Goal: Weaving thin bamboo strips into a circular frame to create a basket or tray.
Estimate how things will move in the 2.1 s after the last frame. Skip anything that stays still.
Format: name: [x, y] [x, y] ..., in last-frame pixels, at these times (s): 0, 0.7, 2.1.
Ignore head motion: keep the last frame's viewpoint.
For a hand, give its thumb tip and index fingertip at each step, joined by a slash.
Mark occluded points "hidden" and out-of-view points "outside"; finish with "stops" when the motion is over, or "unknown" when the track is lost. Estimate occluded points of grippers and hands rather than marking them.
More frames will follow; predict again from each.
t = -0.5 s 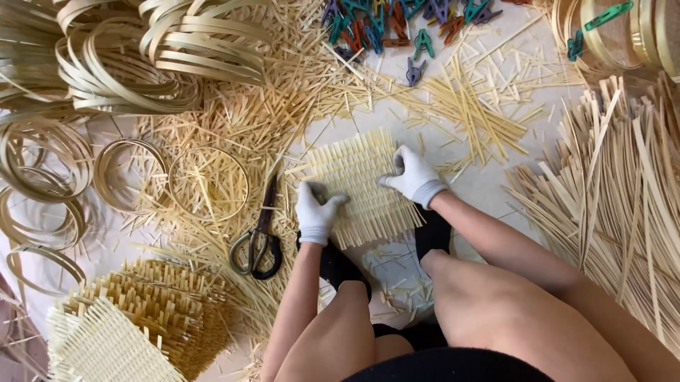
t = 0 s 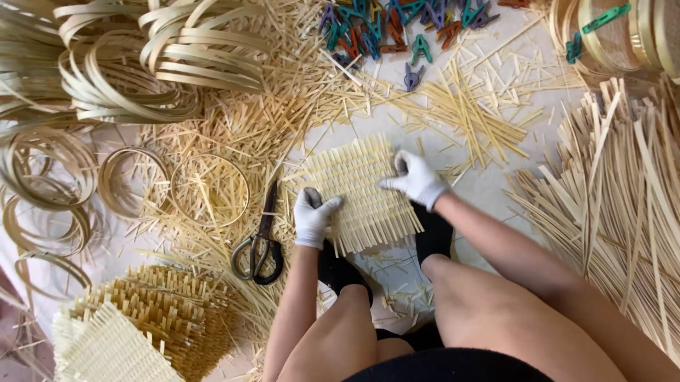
thin bamboo hoop: [209, 191] [210, 190] [358, 189]
left hand: [340, 200]/[323, 197] [249, 212]/[243, 206] [323, 198]/[312, 183]
right hand: [382, 187]/[397, 172] [365, 212]/[360, 185] [390, 173]/[389, 158]

